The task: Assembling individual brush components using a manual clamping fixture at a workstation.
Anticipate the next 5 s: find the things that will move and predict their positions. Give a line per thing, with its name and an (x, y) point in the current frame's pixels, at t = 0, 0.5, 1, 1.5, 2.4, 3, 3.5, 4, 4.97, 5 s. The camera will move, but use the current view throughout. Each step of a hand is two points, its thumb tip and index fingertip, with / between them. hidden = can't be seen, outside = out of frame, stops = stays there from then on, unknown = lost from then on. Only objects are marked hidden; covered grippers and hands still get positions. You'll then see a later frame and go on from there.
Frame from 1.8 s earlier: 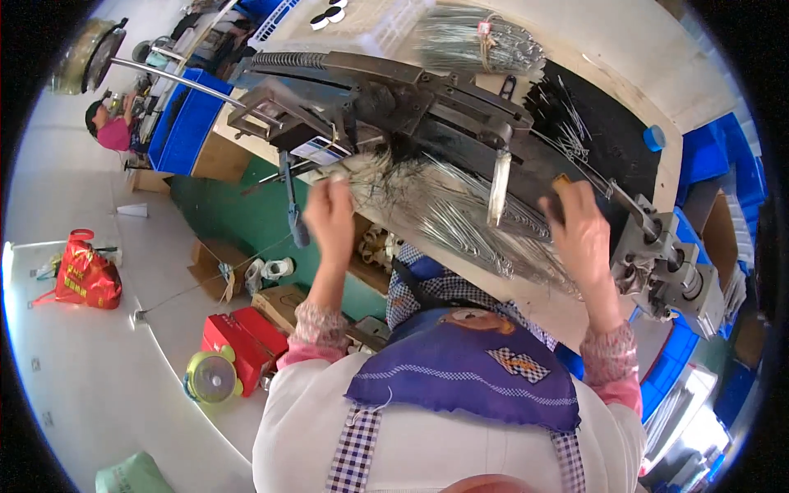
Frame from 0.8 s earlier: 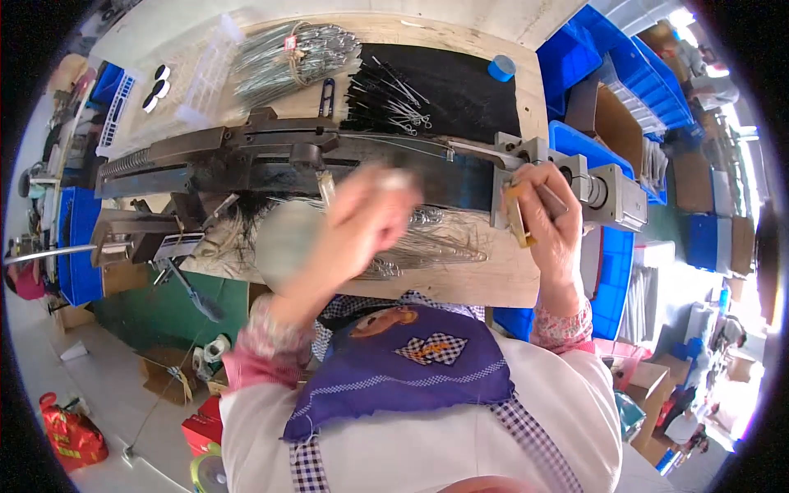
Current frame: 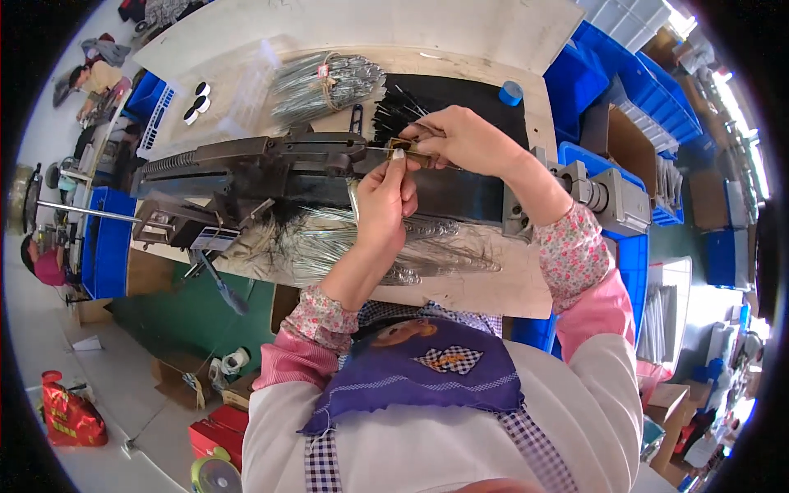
small yellow bristle tray: (402, 147) (397, 150) (395, 154) (394, 148) (390, 141) (443, 184) stops
flat metal spreading plate: (427, 128) (446, 100) (397, 146) (399, 129) (456, 220) (480, 264) (475, 268) (501, 255) (455, 169) (453, 166)
pale metal clamp lever: (354, 200) (354, 200) (354, 200) (354, 200) (354, 200) (354, 200) (354, 200) (354, 200) (357, 182) (337, 183)
blue-handled dispenser lever: (232, 298) (232, 298) (232, 298) (232, 298) (232, 298) (232, 298) (198, 323) (212, 314) stops
looped wire brush stem: hidden hidden hidden hidden hidden (455, 253) (440, 265) (474, 255) (359, 220) (354, 218)
left hand: (398, 154)/(415, 169) (346, 143)/(417, 143) (343, 159)/(402, 146) (342, 148)/(404, 142) (333, 143)/(386, 149) (411, 189)/(430, 180) (208, 320)/(175, 320) (446, 260)/(449, 199) (340, 193)/(357, 210) (311, 193)/(324, 208)
right hand: (419, 144)/(408, 137) (439, 117)/(435, 87) (416, 146)/(410, 139) (419, 135)/(413, 130) (417, 161)/(414, 146) (481, 272)/(477, 256) (468, 273)/(471, 263) (506, 263)/(509, 250) (452, 177)/(443, 163) (451, 180)/(444, 168)

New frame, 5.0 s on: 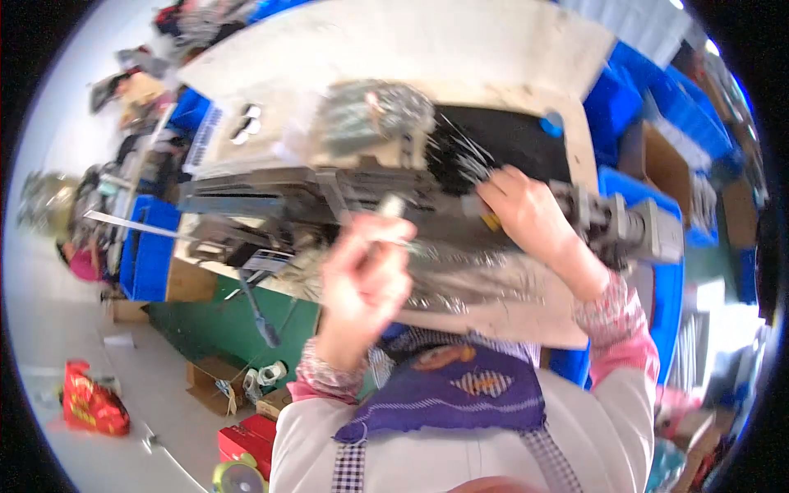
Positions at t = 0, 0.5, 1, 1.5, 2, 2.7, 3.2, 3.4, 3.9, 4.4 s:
flat metal spreading plate: (499, 197) (471, 152) (479, 188) (460, 182) (442, 176) (449, 175) hidden hidden hidden hidden
pale metal clamp lever: (390, 210) (342, 223) (342, 223) (342, 223) (351, 217) (419, 230) (413, 243) stops
looped wire brush stem: (469, 180) (458, 147) hidden hidden hidden hidden hidden hidden hidden hidden
looped wire brush stem: (413, 248) (480, 245) (471, 189) (450, 182) (431, 177) (430, 179) (447, 194) stops
left hand: (369, 220)/(382, 235) (475, 251)/(464, 255) (445, 192)/(443, 190) (397, 235)/(403, 249) (347, 187)/(378, 204) (452, 235)/(445, 221) (247, 329)/(231, 327) (297, 298)/(273, 292) (320, 233)/(341, 239) (516, 193)/(521, 217)
right hand: (498, 211)/(491, 199) (489, 168)/(492, 159) (482, 195)/(478, 185) (446, 193)/(442, 187) (439, 184)/(436, 174) (444, 187)/(442, 180) (497, 238)/(495, 220) (494, 203)/(505, 199) (505, 214)/(514, 210) (502, 218)/(505, 216)

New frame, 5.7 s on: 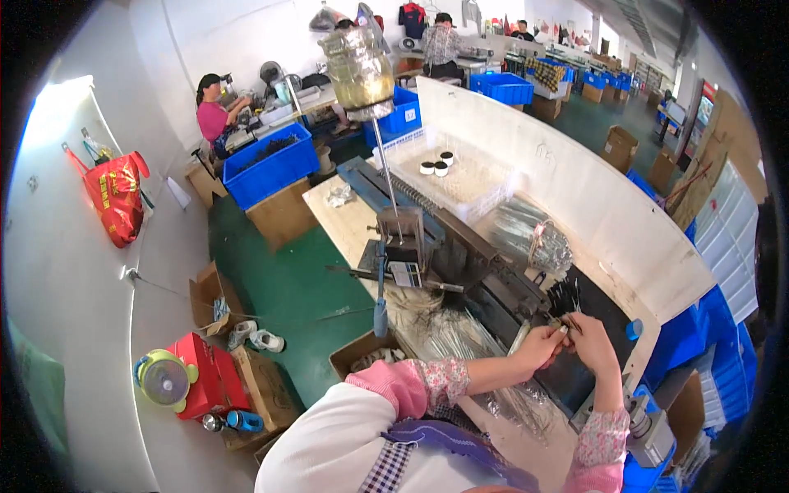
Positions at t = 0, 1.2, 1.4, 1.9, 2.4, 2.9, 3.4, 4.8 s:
small yellow bristle tray: (561, 328) (554, 315) (553, 318) (555, 316) (554, 317) (556, 315) (549, 313) (529, 361)
flat metal spreading plate: (573, 324) (566, 317) (558, 312) (565, 304) (560, 310) (583, 300) hidden (613, 408)
left hand: (563, 329)/(564, 344) (527, 298)/(559, 318) (529, 298)/(561, 318) (530, 291)/(562, 315) (530, 288)/(558, 312) (524, 290)/(555, 315) (535, 290)/(552, 315) (557, 413)/(565, 390)
right hand: (574, 329)/(568, 321) (574, 324)/(573, 316) (569, 322)/(567, 314) (575, 314)/(571, 307) (571, 317)/(570, 308) (586, 311)/(591, 303) (558, 343)/(566, 338) (606, 390)/(605, 388)

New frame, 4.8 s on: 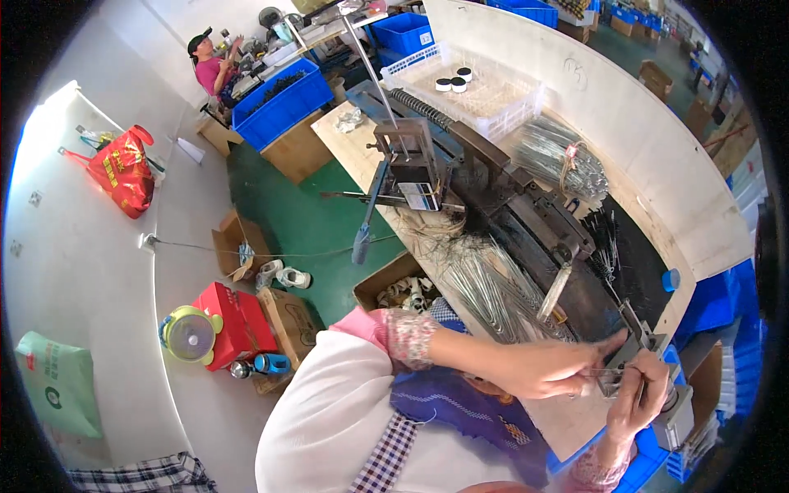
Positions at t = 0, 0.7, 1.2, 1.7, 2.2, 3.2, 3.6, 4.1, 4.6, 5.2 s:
small yellow bristle tray: (558, 314) (558, 314) (558, 314) (558, 314) (558, 314) (591, 317) (636, 337) (651, 311) (597, 264) (592, 261)
flat metal spreading plate: (641, 392) (641, 286) (631, 233) (599, 274) (584, 251) hidden hidden (673, 332) (621, 263) hidden
pale metal clamp lever: (555, 292) (566, 251) (505, 229) (505, 229) (538, 252) (558, 285) stops
looped wire brush stem: (603, 281) (606, 262) (621, 243) hidden hidden hidden hidden hidden hidden hidden
looped wire brush stem: (604, 373) (604, 344) (603, 327) (587, 263) (579, 242) (605, 279) stops
left hand: (581, 387)/(594, 360) (566, 261)/(570, 272) (583, 325)/(574, 330) (573, 256)/(575, 251) (550, 242)/(561, 270) (441, 208)/(453, 223) (498, 236)/(502, 249) (595, 272)/(593, 286) (592, 269)/(592, 286) (564, 235)/(603, 269)
right hand: (638, 368)/(637, 365) (612, 303)/(614, 283) (633, 258)/(637, 251) (597, 275)/(602, 266) (579, 254)/(584, 249) (601, 320)/(608, 322) (642, 330)/(642, 335) (661, 315)/(663, 304) (607, 270)/(603, 257) (611, 289)/(609, 260)

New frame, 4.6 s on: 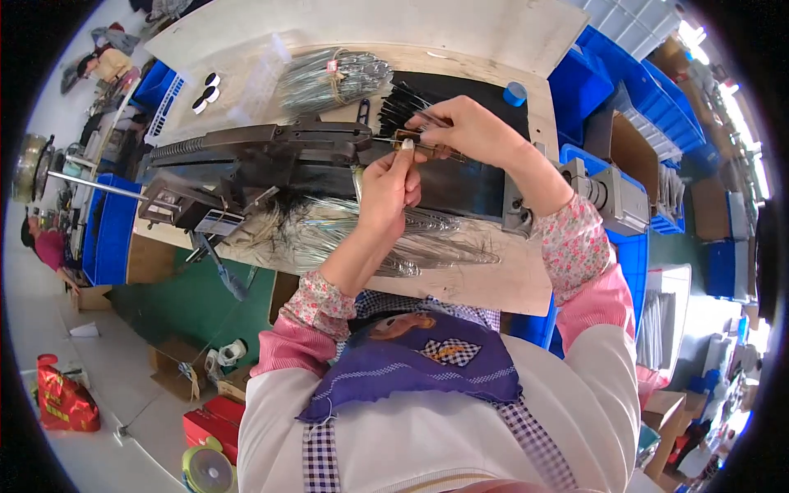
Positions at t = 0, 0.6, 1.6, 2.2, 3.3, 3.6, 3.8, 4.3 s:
small yellow bristle tray: (411, 139) (399, 140) (391, 135) (388, 133) (431, 177) stops
flat metal spreading plate: (434, 120) hidden hidden hidden hidden hidden (517, 209) (459, 154)
pale metal clamp lever: (359, 184) (359, 184) (359, 184) (359, 184) (359, 184) (359, 184) (359, 184) (388, 177)
blue-handled dispenser lever: (232, 283) (232, 283) (232, 283) (232, 283) (194, 309) (213, 300) stops
looped wire brush stem: hidden hidden hidden hidden (464, 254) (517, 231) (468, 225) (407, 164)
left hand: (408, 147)/(421, 162) (355, 144)/(416, 139) (340, 140)/(399, 142) (331, 136)/(396, 139) (205, 307)/(169, 307) (309, 257)/(267, 223) (457, 270)/(459, 230) (419, 179)/(430, 200)
right hand: (424, 137)/(413, 129) (437, 150)/(413, 128) (417, 146)/(406, 142) (416, 157)/(410, 131) (497, 257)/(483, 245) (532, 211)/(534, 208) (492, 201)/(489, 191) (476, 153)/(454, 134)

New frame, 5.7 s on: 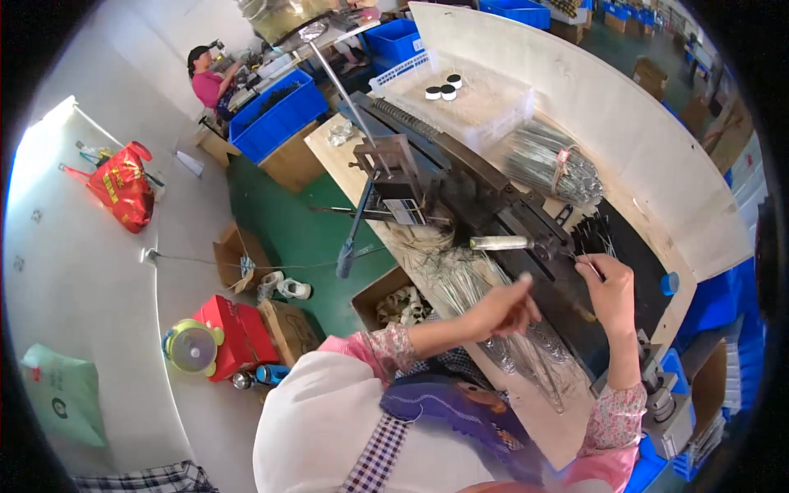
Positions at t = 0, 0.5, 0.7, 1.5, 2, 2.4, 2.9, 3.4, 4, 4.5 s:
small yellow bristle tray: (584, 313) (579, 315) (578, 315) (572, 317) (572, 317) (557, 355) (575, 268) (588, 276) (581, 271) (583, 271)
flat metal spreading plate: (592, 267) (590, 278) (579, 264) hidden hidden hidden (595, 266) (608, 256) (585, 266) (590, 260)
pale metal clamp lever: (499, 243) (531, 259) (534, 283) (541, 288) (541, 288) (541, 288) (541, 288) (541, 288) hidden hidden
looped wire brush stem: (582, 258) (582, 270) (571, 254) (588, 284) (588, 284) (588, 284) hidden hidden hidden hidden
left hand: (529, 279)/(536, 315) (541, 240)/(564, 261) (537, 308)/(537, 286) (421, 265)/(411, 249) (466, 233)/(474, 247) (592, 285)/(587, 304) (580, 275)/(581, 290) (575, 249)/(599, 282) (549, 246)/(584, 267) (553, 240)/(589, 267)
right hand: (582, 267)/(587, 260) (585, 280)/(583, 266) (573, 263)/(572, 255) (574, 323)/(587, 308) (579, 325)/(586, 321) (566, 355)/(577, 350) (588, 276)/(583, 262) (598, 263)/(596, 257) (598, 278)/(596, 270) (606, 276)/(604, 265)

